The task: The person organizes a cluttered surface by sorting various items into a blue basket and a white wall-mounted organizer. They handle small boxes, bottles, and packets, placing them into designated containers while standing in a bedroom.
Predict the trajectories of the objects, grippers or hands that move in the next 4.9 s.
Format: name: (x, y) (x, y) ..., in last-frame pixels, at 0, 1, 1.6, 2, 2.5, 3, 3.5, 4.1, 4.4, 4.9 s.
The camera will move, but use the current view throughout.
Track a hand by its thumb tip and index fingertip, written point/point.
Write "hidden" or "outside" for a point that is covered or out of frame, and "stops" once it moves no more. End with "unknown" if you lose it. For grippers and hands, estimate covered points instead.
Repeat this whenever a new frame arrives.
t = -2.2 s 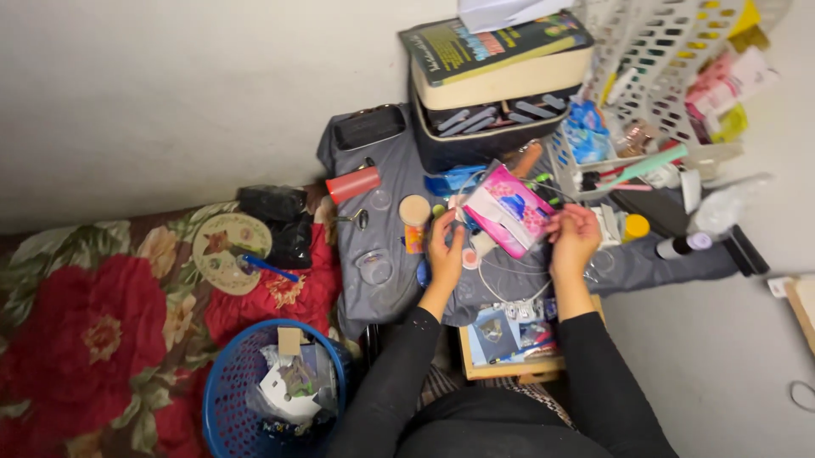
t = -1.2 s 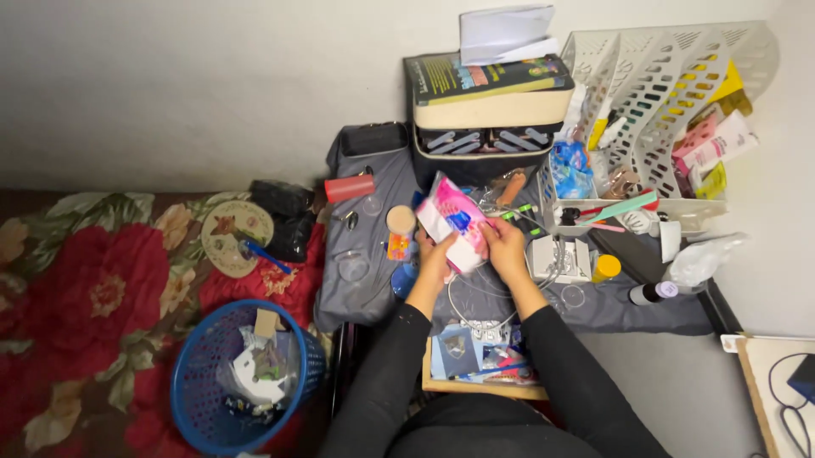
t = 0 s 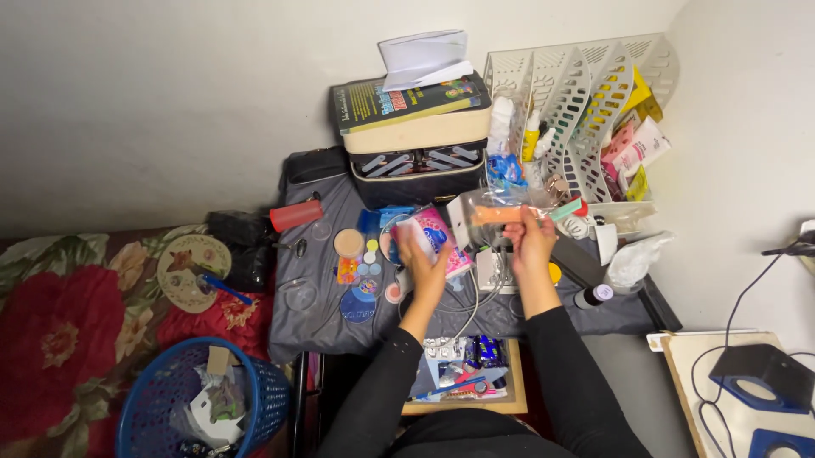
clear packet with orange item: (499, 214) (468, 377) (462, 389) (472, 388) (468, 383) (467, 350) hidden hidden hidden hidden
wooden drawer: (463, 377) (463, 377) (463, 377) (463, 377) (458, 373) (454, 359) (461, 347) stops
left hand: (448, 245)/(409, 225) (446, 367)/(443, 350) (448, 407)/(455, 395) (446, 388)/(455, 380) (445, 429)/(457, 379) (434, 384)/(445, 346) (440, 366)/(451, 331) (482, 304)/(484, 281) (464, 278)/(459, 265) (447, 266)/(432, 251)
right hand: (526, 208)/(530, 211) (490, 376)/(492, 367) (479, 397)/(475, 378) (489, 390)/(497, 368) (477, 417)/(480, 368) (489, 372)/(490, 356) (487, 355)/(496, 337) (505, 291)/(512, 268) (508, 290)/(515, 274) (490, 291)/(499, 265)

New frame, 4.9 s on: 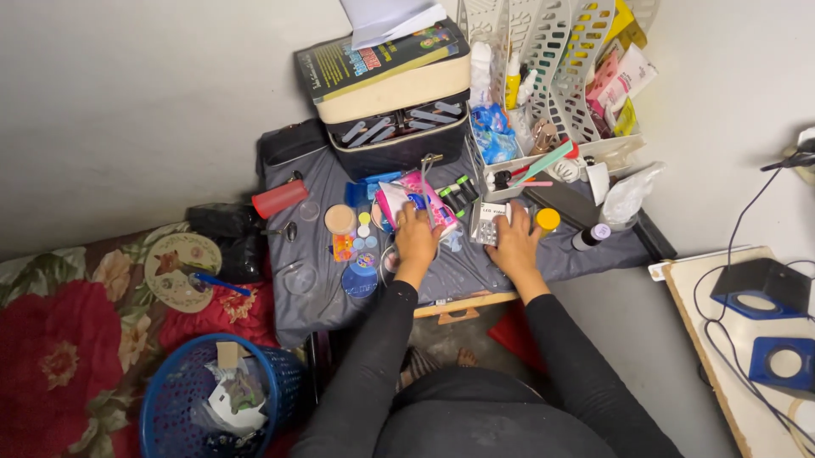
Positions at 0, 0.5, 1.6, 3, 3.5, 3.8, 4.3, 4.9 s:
pink tissue pack: (414, 204) (385, 222) stops
small white cardboard box: (494, 223) (493, 224) (403, 217) (318, 250) (244, 261) (199, 310) (232, 288) (366, 223)
silver pill blister strip: (486, 229) hidden (379, 243) hidden hidden hidden hidden hidden
clear plastic blister tray: hidden (523, 204) hidden (511, 228) stops
left hand: (442, 227)/(425, 214) (473, 235)/(458, 201) (379, 235)/(371, 225) (292, 253)/(278, 227) (228, 285)/(201, 263) (159, 334)/(141, 324) (191, 307)/(181, 298) (317, 223)/(323, 208)
right hand: (488, 247)/(494, 220) (527, 204)/(526, 203) (401, 227)/(405, 192) (319, 263)/(327, 239) (237, 298)/(227, 260) (188, 346)/(169, 317) (219, 325)/(211, 293) (378, 247)/(393, 210)

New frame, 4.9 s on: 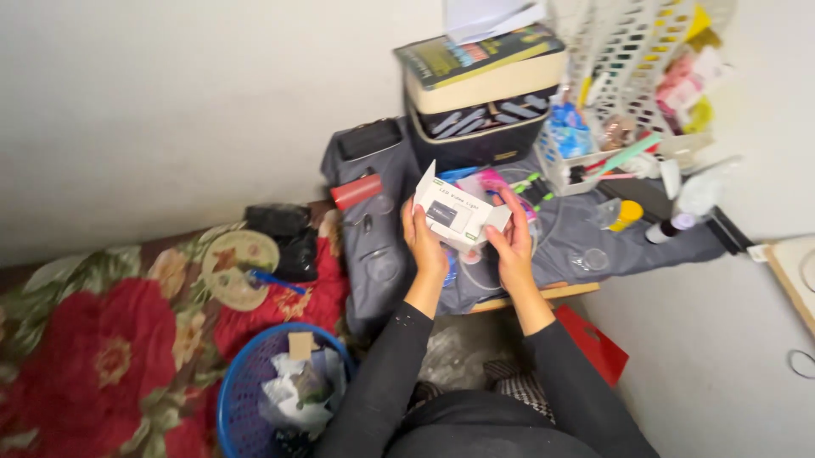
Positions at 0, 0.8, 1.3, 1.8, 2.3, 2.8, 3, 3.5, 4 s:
pink tissue pack: (494, 186) (494, 186) (494, 186) (494, 186) (494, 186) (494, 186) (494, 186) (480, 216) (450, 208)
small white cardboard box: (456, 212) (501, 213) (459, 218) (341, 269) (283, 241) (276, 304) stops
left hand: (416, 208)/(420, 194) (492, 209)/(473, 183) (441, 219)/(423, 200) (296, 300)/(288, 289) (257, 350)/(251, 334) (343, 253)/(343, 234) (376, 237)/(378, 219) (473, 232)/(461, 218) (436, 228)/(435, 218)
right hand: (488, 228)/(503, 192) (523, 214)/(530, 194) (481, 212)/(477, 204) (344, 275)/(342, 265) (281, 265)/(288, 266) (396, 222)/(393, 207) (461, 201)/(458, 186) (494, 224)/(507, 199) (539, 216)/(541, 201)

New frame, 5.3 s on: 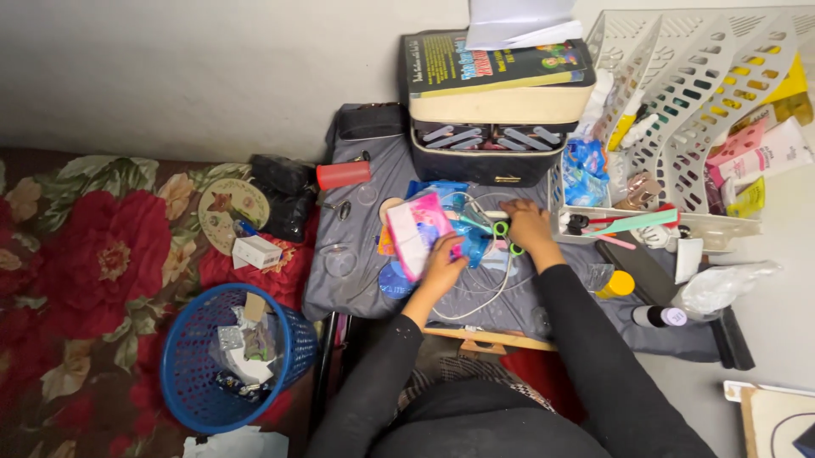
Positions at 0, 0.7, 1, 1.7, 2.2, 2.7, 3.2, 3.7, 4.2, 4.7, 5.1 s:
pink tissue pack: (420, 234) (406, 234) (406, 234) (409, 227) (506, 197) (515, 242) stops
small white tube: (497, 214) (401, 227) (250, 298) hidden hidden hidden hidden hidden hidden hidden hidden
pale blue contact lens case: (401, 243) (401, 243) (401, 243) (401, 243) (401, 243) (401, 243) (385, 254) (323, 242) (310, 238) (315, 225) (341, 248)
yellow and white contact lens case: (405, 222) (405, 222) (405, 222) (405, 222) (405, 222) (405, 222) (388, 217) (371, 212) (343, 249) (393, 280) (395, 268)
left hand: (465, 260)/(461, 241) (413, 224)/(415, 217) (259, 287)/(256, 281) (341, 267)/(315, 251) (405, 262)/(401, 246) (418, 251)/(409, 232) (395, 254)/(389, 249) (335, 246)/(333, 231) (328, 244)/(323, 227) (340, 226)/(337, 216) (360, 251)/(362, 241)
right hand: (509, 218)/(497, 199) (435, 222)/(427, 216) (323, 267)/(312, 254) (403, 255)/(414, 212) (520, 214)/(512, 203) (486, 253)/(475, 238) (414, 235)/(406, 229) (383, 212)/(373, 203) (347, 232)/(345, 238) (387, 209)/(382, 199) (407, 272)/(403, 260)

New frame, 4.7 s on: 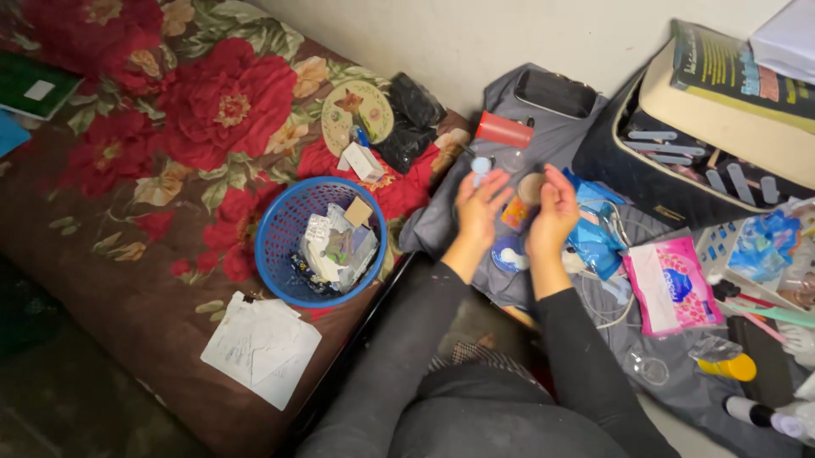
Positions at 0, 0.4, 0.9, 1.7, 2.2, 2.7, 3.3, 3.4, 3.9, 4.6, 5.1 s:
pale blue contact lens case: (480, 169) (485, 203) (498, 200) (519, 193) (519, 188) (525, 187) (526, 191) (528, 192) (486, 188) (307, 202) hidden
yellow and white contact lens case: (512, 257) (520, 248) (542, 208) (555, 200) (557, 203) (565, 200) (569, 199) (572, 200) (525, 193) (343, 219) hidden
left hand: (487, 182)/(485, 170) (486, 214)/(490, 205) (515, 202)/(510, 200) (545, 194)/(534, 192) (544, 192)/(536, 186) (551, 191)/(545, 183) (554, 193)/(548, 186) (556, 194)/(550, 187) (514, 187)/(502, 186) (328, 200)/(323, 198) (409, 169)/(412, 155)
right hand: (546, 188)/(546, 177) (519, 256)/(522, 243) (552, 209)/(547, 200) (555, 209)/(574, 195) (566, 226)/(568, 191) (574, 215)/(584, 184) (601, 215)/(617, 180) (602, 216)/(619, 181) (520, 206)/(535, 187) (338, 196)/(343, 173) (530, 157)/(530, 149)

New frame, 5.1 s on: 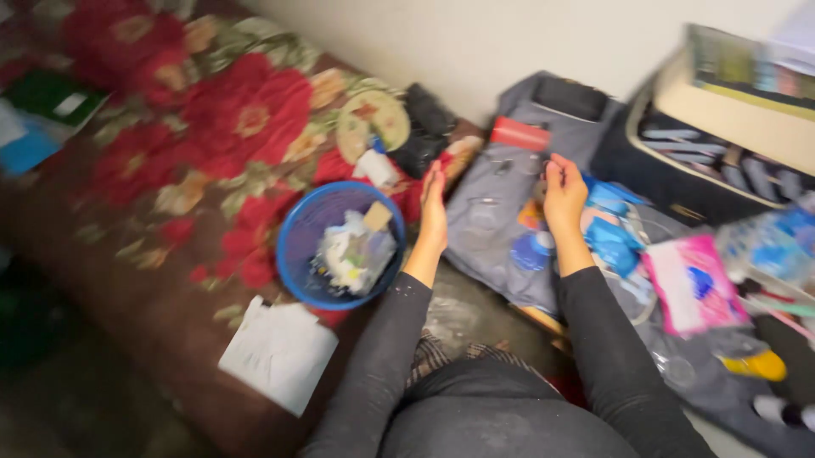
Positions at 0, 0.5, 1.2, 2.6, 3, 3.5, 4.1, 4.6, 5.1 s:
flat blue packet: (609, 196) (609, 196) (609, 196) (690, 237) (698, 231) (707, 209) (692, 235) hidden hidden
crinkled blue plastic wrapper: (613, 244) (613, 244) (613, 244) (613, 244) (613, 244) (613, 244) (613, 244) (612, 243) (634, 268)
left hand: (436, 177)/(437, 164) (539, 236)/(538, 219) (529, 226)/(534, 213) (579, 212)/(577, 208) (586, 229)/(595, 220) (600, 215)/(603, 204) (584, 202)/(579, 203) (576, 219)/(570, 212) (610, 217)/(608, 211)
right hand: (553, 165)/(552, 159) (573, 266)/(571, 250) (595, 240)/(597, 226) (684, 246)/(695, 237) (691, 240)/(703, 236) (650, 235)/(685, 203) (686, 261)/(680, 250) (610, 266)/(616, 242) (632, 290)/(639, 263)

